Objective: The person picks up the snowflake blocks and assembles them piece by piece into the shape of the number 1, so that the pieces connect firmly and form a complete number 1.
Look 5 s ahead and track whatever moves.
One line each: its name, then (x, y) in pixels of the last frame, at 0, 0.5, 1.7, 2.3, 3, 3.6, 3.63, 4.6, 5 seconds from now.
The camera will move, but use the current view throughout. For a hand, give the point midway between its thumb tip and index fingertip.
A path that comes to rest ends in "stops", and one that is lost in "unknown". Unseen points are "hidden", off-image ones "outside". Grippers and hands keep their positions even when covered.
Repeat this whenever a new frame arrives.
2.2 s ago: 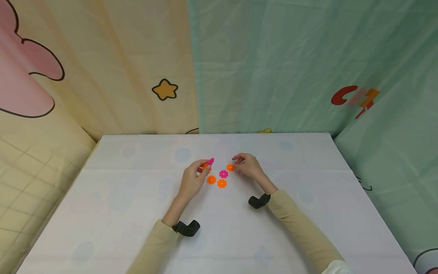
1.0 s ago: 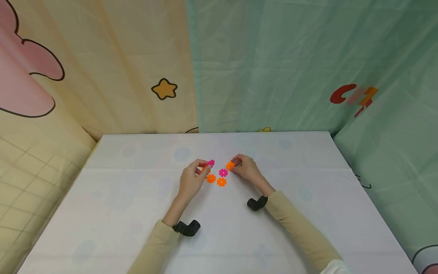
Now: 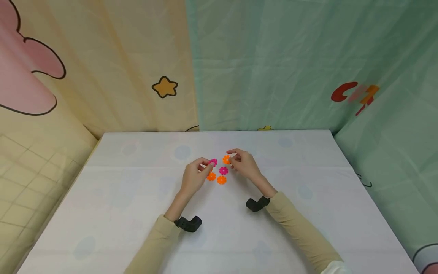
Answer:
pink and orange snowflake block chain: (211, 164) (215, 163) (216, 164) (215, 166) (212, 166) (207, 177) (207, 177) (206, 163) (206, 164)
orange snowflake block: (227, 160) (227, 157) (223, 157) (223, 159) (223, 159) (217, 157) (216, 157) (209, 155) (210, 155)
left hand: (212, 165) (215, 166) (218, 165) (218, 166) (220, 164) (216, 161) (216, 161) (207, 156) (208, 157)
right hand: (227, 157) (227, 155) (222, 154) (224, 156) (225, 156) (229, 152) (229, 152) (225, 170) (223, 177)

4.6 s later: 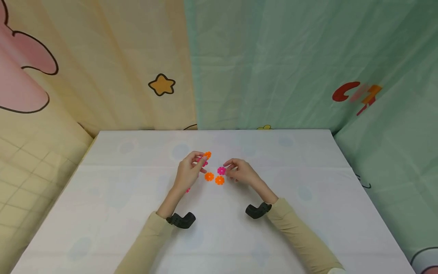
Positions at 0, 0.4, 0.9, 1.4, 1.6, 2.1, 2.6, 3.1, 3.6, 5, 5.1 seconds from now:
pink and orange snowflake block chain: (204, 164) (204, 164) (204, 167) (200, 179) (201, 180) (203, 182) (204, 184) (205, 186) (209, 174) (215, 174) (216, 174)
orange snowflake block: (207, 155) (208, 155) (211, 158) (210, 159) (211, 158) (213, 160) (214, 163) (215, 164) (214, 164) (218, 163) (219, 164)
orange snowflake block: (220, 180) (220, 180) (220, 180) (221, 181) (222, 181) (223, 175) (226, 164) (225, 160) stops
left hand: (205, 157) (206, 157) (208, 161) (208, 161) (208, 162) (211, 163) (212, 165) (213, 168) (212, 169) (216, 168) (216, 169)
right hand: (223, 170) (222, 177) (218, 181) (219, 182) (220, 180) (222, 174) (224, 162) (223, 156) stops

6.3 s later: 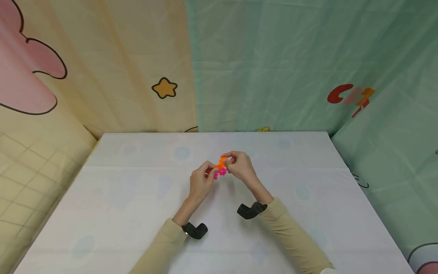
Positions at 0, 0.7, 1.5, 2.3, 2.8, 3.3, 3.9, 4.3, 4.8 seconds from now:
pink and orange snowflake block chain: (216, 175) (215, 173) (210, 171) (202, 169) (201, 165) (199, 164) (201, 165) (202, 165) (205, 166)
orange snowflake block: (220, 165) (218, 164) (215, 166) (205, 165) (204, 160) (202, 160) (205, 160) (206, 161) (208, 164)
orange snowflake block: (223, 161) (222, 160) (220, 164) (209, 160) (209, 157) (206, 156) (209, 157) (210, 158) (212, 160)
left hand: (215, 170) (214, 169) (216, 168) (209, 164) (207, 160) (205, 159) (207, 160) (208, 161) (210, 163)
right hand: (222, 160) (220, 160) (219, 160) (226, 164) (223, 167) (220, 171) (220, 172) (222, 171) (225, 168)

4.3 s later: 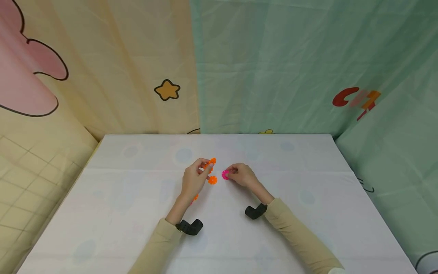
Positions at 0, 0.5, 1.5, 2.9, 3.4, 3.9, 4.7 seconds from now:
pink and orange snowflake block chain: (205, 168) (208, 169) (214, 173) (214, 173) (215, 172) (216, 173) (212, 172)
orange snowflake block: (213, 161) (215, 163) (221, 167) (223, 167) (224, 166) (225, 165) (218, 165)
pink snowflake block: (226, 174) (227, 170) (230, 161) (228, 162) (228, 161) (229, 162) (223, 159)
left hand: (211, 164) (214, 166) (219, 172) (221, 171) (222, 169) (223, 169) (219, 164)
right hand: (225, 174) (228, 171) (229, 159) (227, 159) (228, 158) (227, 158) (225, 155)

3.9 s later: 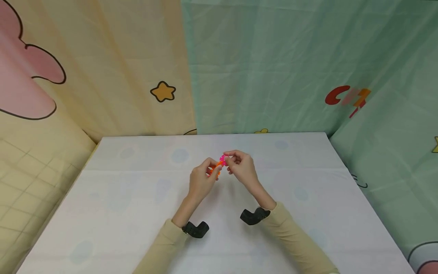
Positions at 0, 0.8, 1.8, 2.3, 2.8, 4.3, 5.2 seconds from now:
pink and orange snowflake block chain: (211, 171) (207, 170) (193, 165) (193, 168) (194, 168) (207, 168) (212, 171)
orange snowflake block: hidden (209, 167) (195, 161) (195, 165) (196, 165) hidden hidden
orange snowflake block: (220, 164) (213, 163) (199, 159) (198, 162) (199, 163) hidden hidden
pink snowflake block: (224, 160) (218, 158) (204, 154) (203, 158) (204, 159) (214, 161) (218, 162)
orange snowflake block: (210, 179) (210, 179) (210, 179) (210, 179) (209, 179) (224, 158) (224, 157)
left hand: (218, 167) (214, 163) (202, 158) (201, 162) (203, 162) (212, 164) (217, 166)
right hand: (222, 157) (220, 154) (213, 169) (209, 178) (208, 180) (223, 156) (221, 154)

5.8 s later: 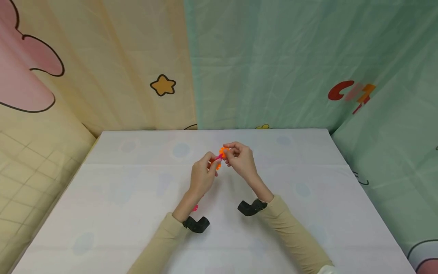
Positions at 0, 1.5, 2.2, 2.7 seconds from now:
pink and orange snowflake block chain: (215, 166) (220, 168) stops
pink snowflake block: (220, 157) (229, 148) (223, 152) (219, 151)
orange snowflake block: (224, 153) (231, 142) (224, 148) (221, 147)
left hand: (218, 162) (216, 176) (218, 178) (215, 176)
right hand: (222, 149) (230, 140) (224, 146) (221, 146)

